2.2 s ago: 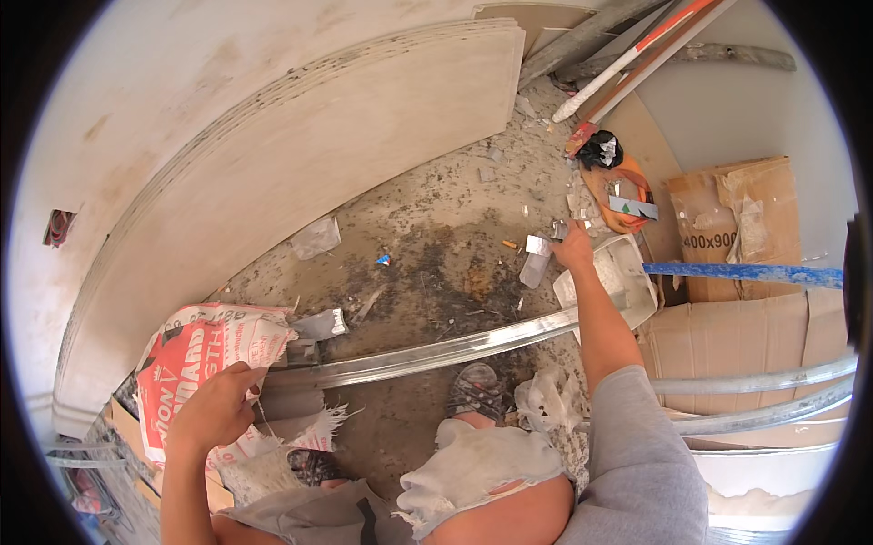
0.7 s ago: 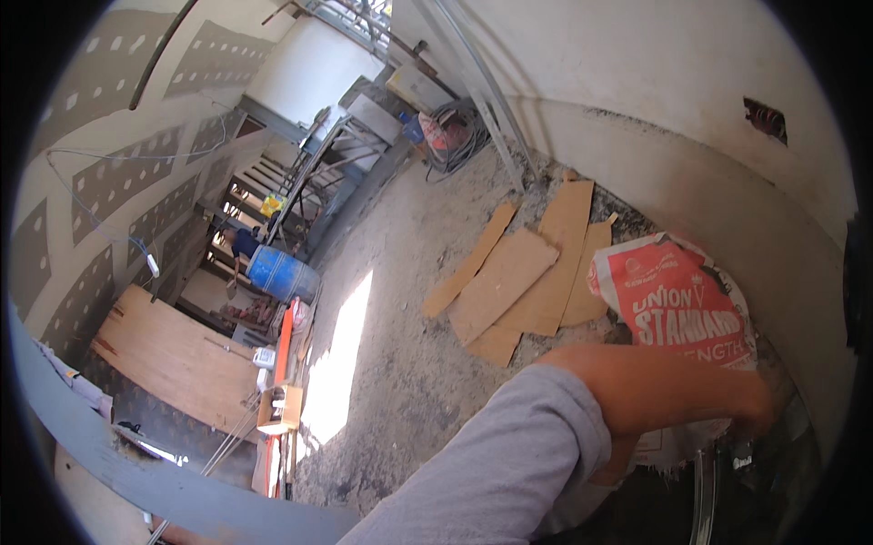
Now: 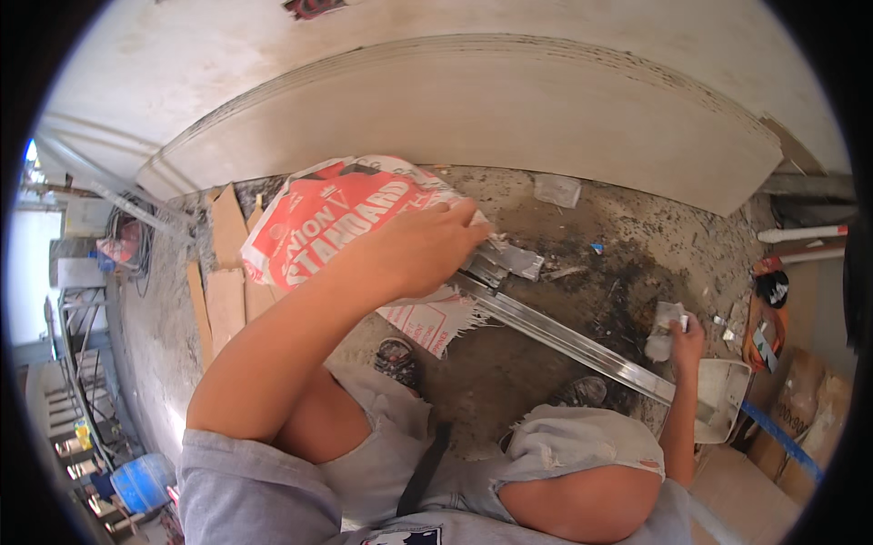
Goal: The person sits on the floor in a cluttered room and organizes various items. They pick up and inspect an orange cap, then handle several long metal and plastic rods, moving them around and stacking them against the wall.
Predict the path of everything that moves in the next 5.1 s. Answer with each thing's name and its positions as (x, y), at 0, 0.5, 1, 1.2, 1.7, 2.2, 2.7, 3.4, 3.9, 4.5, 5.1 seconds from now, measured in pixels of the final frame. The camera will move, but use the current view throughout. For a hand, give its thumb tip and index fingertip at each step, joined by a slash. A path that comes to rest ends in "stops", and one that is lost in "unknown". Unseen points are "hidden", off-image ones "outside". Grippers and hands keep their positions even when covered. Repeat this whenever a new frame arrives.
orange baseball cap: (767, 334) (767, 334) (767, 334) (767, 334) (767, 334) (767, 334) (767, 334) (767, 334) (767, 334) (759, 314) (743, 289)
red and white cement sack: (357, 232) (355, 222) (367, 218) (371, 217) (376, 214) (373, 214) (356, 219) (392, 241) (392, 239) (389, 240) (364, 231)
left hand: (438, 259)/(481, 237) (458, 254)/(458, 225) (496, 240)/(486, 213) (498, 235)/(488, 210) (503, 241)/(494, 217) (513, 239)/(500, 224) (499, 265)/(495, 231) (384, 297)/(436, 220) (418, 296)/(448, 229) (435, 263)/(451, 221) (449, 272)/(453, 243)
right hand: (673, 323)/(678, 317) (565, 298)/(566, 286) (501, 293)/(488, 269) (480, 303)/(466, 278) (451, 317)/(436, 290) (442, 317)/(429, 288) (429, 322)/(419, 288) (653, 314)/(666, 301) (730, 334)/(734, 333) (770, 328)/(775, 323) (798, 313)/(801, 307)

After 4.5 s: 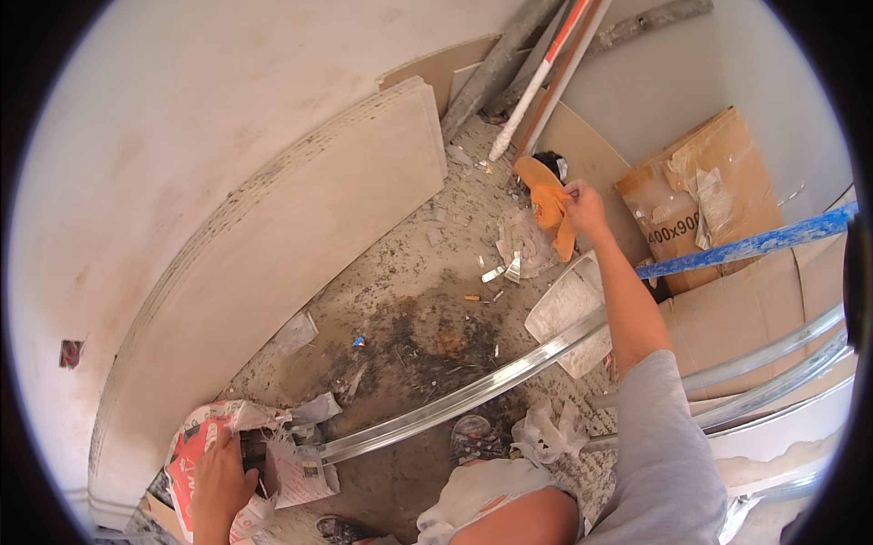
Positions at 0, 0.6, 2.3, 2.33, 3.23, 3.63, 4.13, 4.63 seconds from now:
orange baseball cap: (547, 204) (498, 221) (477, 239) (476, 238) (382, 240) (331, 284) (284, 331) (209, 345)
red and white cement sack: (248, 463) (225, 477) (229, 473) (230, 473) (220, 477) stops
left hand: (253, 477)/(236, 445) (262, 476)/(247, 458) (278, 465)/(265, 447) (278, 465)/(265, 447) (286, 453)/(263, 409) (291, 420)/(246, 370) (210, 382)/(231, 359) (201, 385)/(208, 358)
right hand: (567, 201)/(568, 191) (563, 172)/(562, 162) (521, 226)/(511, 223) (519, 224)/(509, 219) (423, 227)/(413, 199) (383, 247)/(352, 210) (406, 213)/(327, 207) (365, 249)/(296, 276)

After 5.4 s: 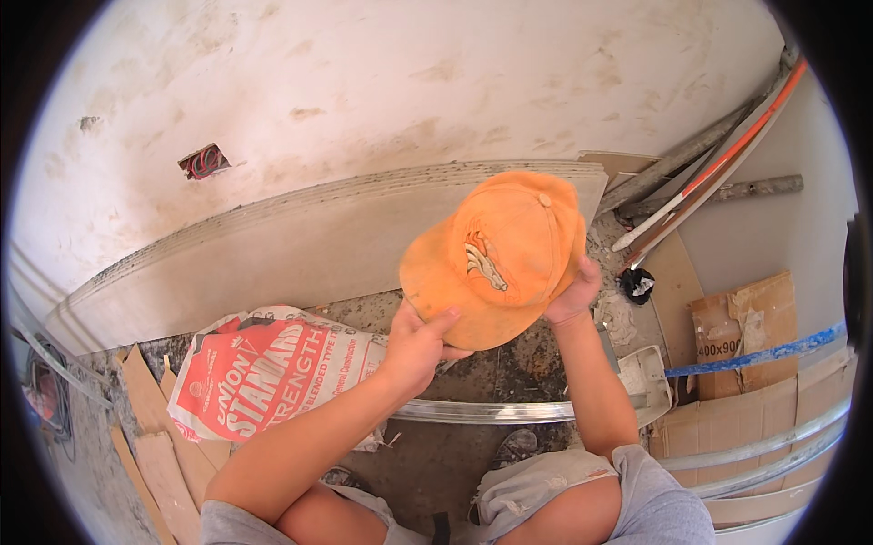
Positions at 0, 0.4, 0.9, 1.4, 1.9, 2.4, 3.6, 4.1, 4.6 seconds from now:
orange baseball cap: (496, 256) (497, 258) (496, 257) (468, 259) (430, 240) (479, 275) (503, 275) (520, 275) (523, 275)
left hand: (458, 305)/(449, 290) (455, 304)/(444, 283) (455, 302)/(446, 282) (444, 294)/(430, 273) (438, 293)/(418, 267) (474, 353)/(476, 310) (492, 380)/(514, 337) (493, 382)/(520, 347) (491, 383)/(520, 347)
right hand: (588, 257)/(552, 219) (593, 259)/(560, 215) (595, 247)/(564, 213) (547, 242)/(510, 231) (493, 261)/(463, 273) (456, 288)/(433, 289) (496, 274)/(446, 287) stops

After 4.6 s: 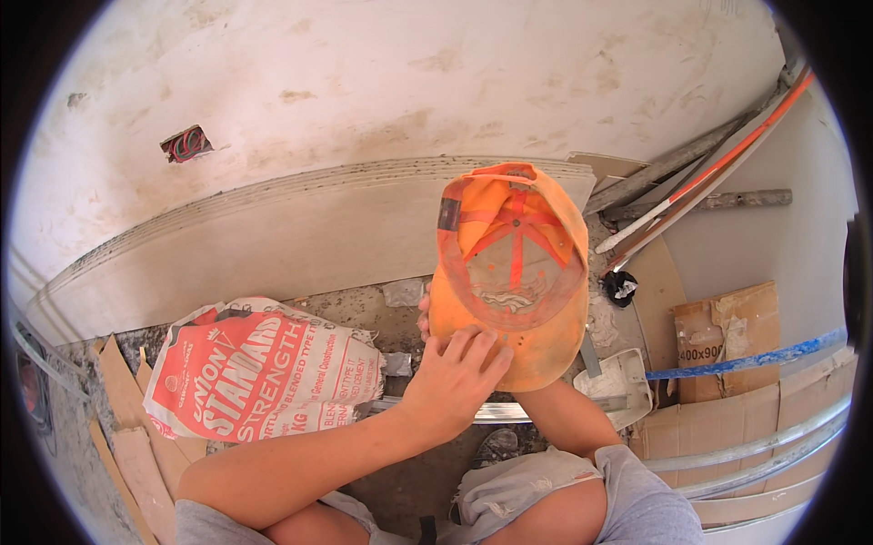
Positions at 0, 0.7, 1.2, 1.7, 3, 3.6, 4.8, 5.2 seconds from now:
orange baseball cap: (510, 274) (516, 276) (455, 234) (439, 249) (433, 236) (437, 244) (470, 274) (465, 280)
left hand: (475, 384)/(506, 347) (477, 385)/(506, 349) (449, 317)/(443, 295) (428, 307)/(426, 296) (402, 294)/(391, 274) (407, 297)/(401, 293) (429, 357)/(401, 305) (432, 361)/(434, 296)
right hand: (486, 271)/(436, 283) (503, 268)/(444, 280) (501, 259)/(457, 253) (473, 276)/(463, 259) (453, 278)/(453, 264) (461, 277)/(462, 256) (518, 269)/(489, 245) (527, 263)/(486, 241)

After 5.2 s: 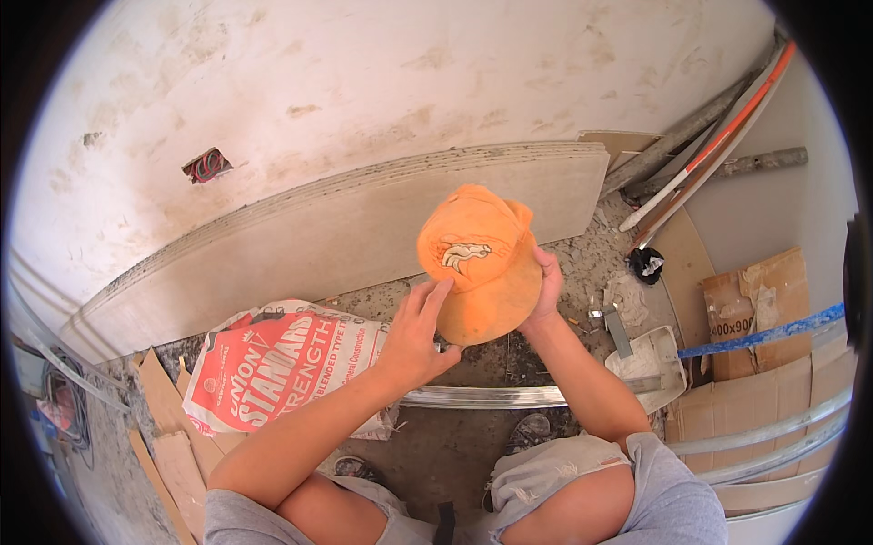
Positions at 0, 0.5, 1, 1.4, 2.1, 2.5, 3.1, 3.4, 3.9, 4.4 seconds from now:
orange baseball cap: (479, 264) (465, 271) (448, 264) (474, 275) (430, 235) (420, 229) (511, 283) (512, 283) (509, 283) (508, 288)
left hand: (454, 346)/(449, 282) (416, 315)/(427, 294) (398, 311)/(410, 287) (412, 323)/(425, 299) (384, 296)/(395, 274) (374, 292)/(380, 265) (423, 328)/(465, 303) (421, 326)/(466, 300) (419, 326)/(459, 303) (420, 328)/(461, 310)
right hand: (537, 243)/(498, 226) (510, 235)/(484, 229) (509, 244)/(506, 228) (483, 267)/(484, 250) (483, 295)/(488, 287) (507, 241)/(505, 256) (557, 236)/(534, 223) (562, 237)/(542, 221) (553, 245)/(533, 224) (548, 247)/(526, 229)

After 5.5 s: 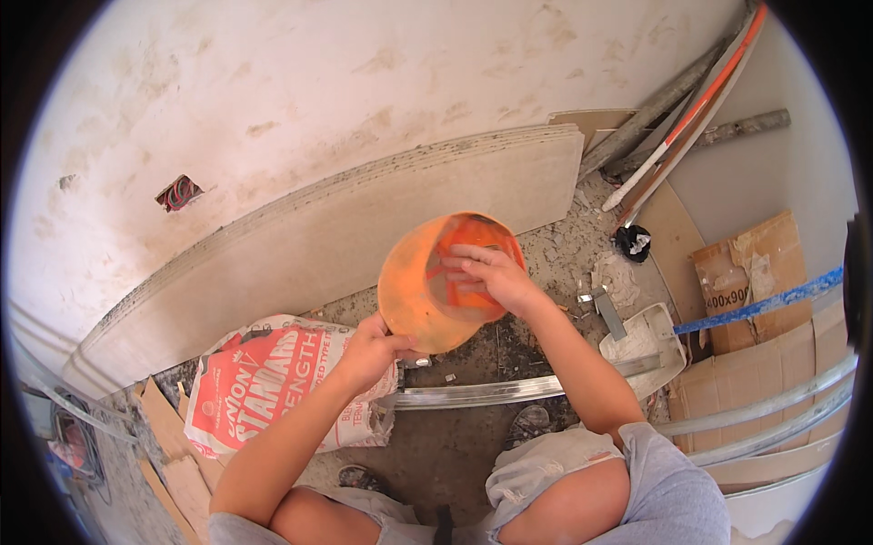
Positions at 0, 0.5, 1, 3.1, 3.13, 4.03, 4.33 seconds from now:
orange baseball cap: (445, 281) (418, 267) (491, 243) (611, 327) stops
left hand: (411, 334)/(420, 315) (430, 343)/(438, 302) (428, 373)/(439, 344) (545, 322)/(552, 317) (544, 323)/(551, 316) (543, 330)/(546, 324) (544, 331)/(549, 323)
right hand: (461, 261)/(449, 250) (426, 296)/(429, 261) (565, 219)/(534, 211) (654, 395)/(647, 388) (654, 394)/(648, 387) (640, 408)/(650, 387) (649, 411)/(653, 387)

